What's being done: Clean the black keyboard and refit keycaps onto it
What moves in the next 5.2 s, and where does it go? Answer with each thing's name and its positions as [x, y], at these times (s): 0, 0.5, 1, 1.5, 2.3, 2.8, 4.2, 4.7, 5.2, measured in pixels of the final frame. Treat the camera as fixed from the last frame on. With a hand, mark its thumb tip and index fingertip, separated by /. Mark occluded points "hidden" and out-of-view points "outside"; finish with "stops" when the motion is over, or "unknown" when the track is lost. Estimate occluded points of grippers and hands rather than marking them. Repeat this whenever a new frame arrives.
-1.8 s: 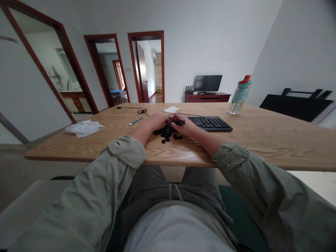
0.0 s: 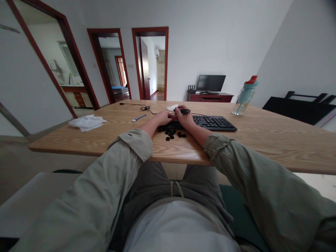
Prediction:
black handheld prying tool: hidden [180, 113] [173, 116] [193, 106] [193, 106] [186, 110] [181, 111] [182, 112] [183, 113]

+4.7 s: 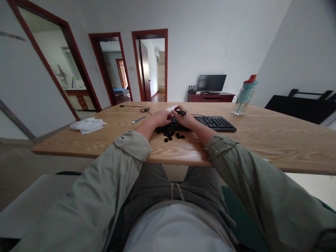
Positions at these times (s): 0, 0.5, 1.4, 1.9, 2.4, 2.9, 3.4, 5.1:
black handheld prying tool: [180, 113] [182, 114] [182, 109] [183, 109] [187, 108] [187, 109] [187, 108] [183, 107]
left hand: [170, 121]/[170, 121] [171, 121]/[172, 120] [169, 121]/[170, 122] [168, 120]/[169, 121] [172, 118]/[173, 117] [170, 120]/[173, 120] [170, 121]/[173, 121] [179, 118]/[176, 113]
right hand: [172, 111]/[173, 111] [173, 114]/[171, 113] [173, 110]/[171, 112] [173, 113]/[172, 115] [177, 111]/[176, 109] [178, 112]/[180, 114] [178, 110]/[183, 115] [177, 113]/[180, 110]

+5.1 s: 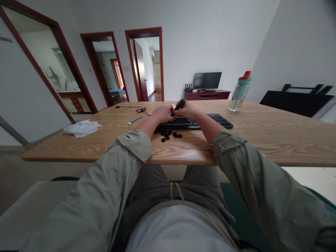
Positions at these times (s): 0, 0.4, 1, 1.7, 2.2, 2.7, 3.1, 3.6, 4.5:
black handheld prying tool: [179, 106] [172, 103] [171, 102] [166, 101] [152, 101] [144, 92] [139, 97] [148, 106] [149, 116]
left hand: [176, 118]/[172, 113] [173, 116]/[174, 108] [174, 109]/[173, 112] [172, 102]/[170, 111] [159, 98]/[161, 106] [151, 87]/[155, 96] [144, 101]/[142, 104] [149, 113]/[148, 112] [149, 122]/[148, 120]
right hand: [173, 113]/[176, 109] [173, 110]/[174, 106] [171, 119]/[171, 120] [168, 121]/[169, 121] [168, 121]/[168, 121] [165, 122]/[161, 119] [174, 111]/[174, 110] [179, 113]/[182, 113] [176, 114]/[173, 113]

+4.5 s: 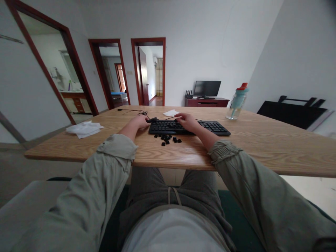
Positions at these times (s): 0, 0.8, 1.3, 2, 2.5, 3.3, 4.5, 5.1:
black handheld prying tool: [151, 120] [144, 123] stops
black keycap: hidden [175, 114] [175, 115] [175, 115] [175, 115] [177, 118] [171, 126] [171, 126]
left hand: [150, 126]/[149, 124] [174, 117]/[176, 114] [173, 117]/[175, 114] [174, 118]/[176, 113] [174, 118]/[178, 113] [179, 121]/[176, 117] [170, 127]/[171, 127] [170, 127]/[172, 128]
right hand: [177, 119]/[174, 118] [176, 114]/[176, 113] [176, 118]/[174, 114] [177, 116]/[174, 118] [178, 115]/[175, 119] [177, 113]/[177, 120] [175, 120]/[177, 124] [176, 120]/[177, 125]

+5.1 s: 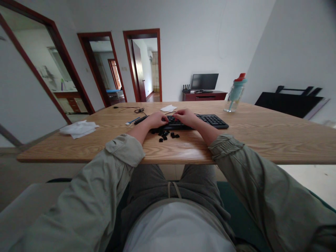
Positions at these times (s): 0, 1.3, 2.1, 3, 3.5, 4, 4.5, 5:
black keycap: hidden hidden hidden hidden [173, 135] [172, 134] [171, 119] [171, 120]
left hand: [167, 123]/[169, 123] [166, 123]/[169, 123] [166, 124]/[169, 123] [161, 124]/[168, 124] [161, 124]/[169, 125] [159, 119]/[167, 116] [169, 123]/[171, 119] [169, 124]/[172, 120]
right hand: [173, 115]/[174, 120] [172, 115]/[175, 121] [172, 114]/[176, 121] [174, 116]/[176, 122] [175, 118]/[175, 120] [172, 135]/[174, 135] [170, 122]/[174, 128] [174, 125]/[172, 126]

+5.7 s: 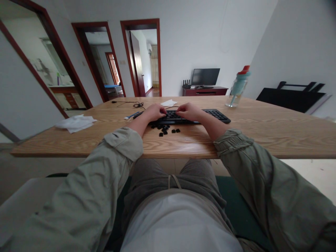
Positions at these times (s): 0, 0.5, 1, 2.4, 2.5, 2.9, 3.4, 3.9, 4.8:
black keycap: [166, 114] [165, 115] hidden [173, 111] [173, 111] [175, 113] [174, 111] [163, 102] [159, 111]
left hand: [165, 116]/[166, 115] [164, 117]/[166, 116] [165, 117]/[167, 114] [173, 115]/[171, 113] [173, 115]/[171, 113] [174, 117]/[174, 113] [174, 116]/[175, 111] [164, 106]/[164, 103] [160, 111]/[161, 109]

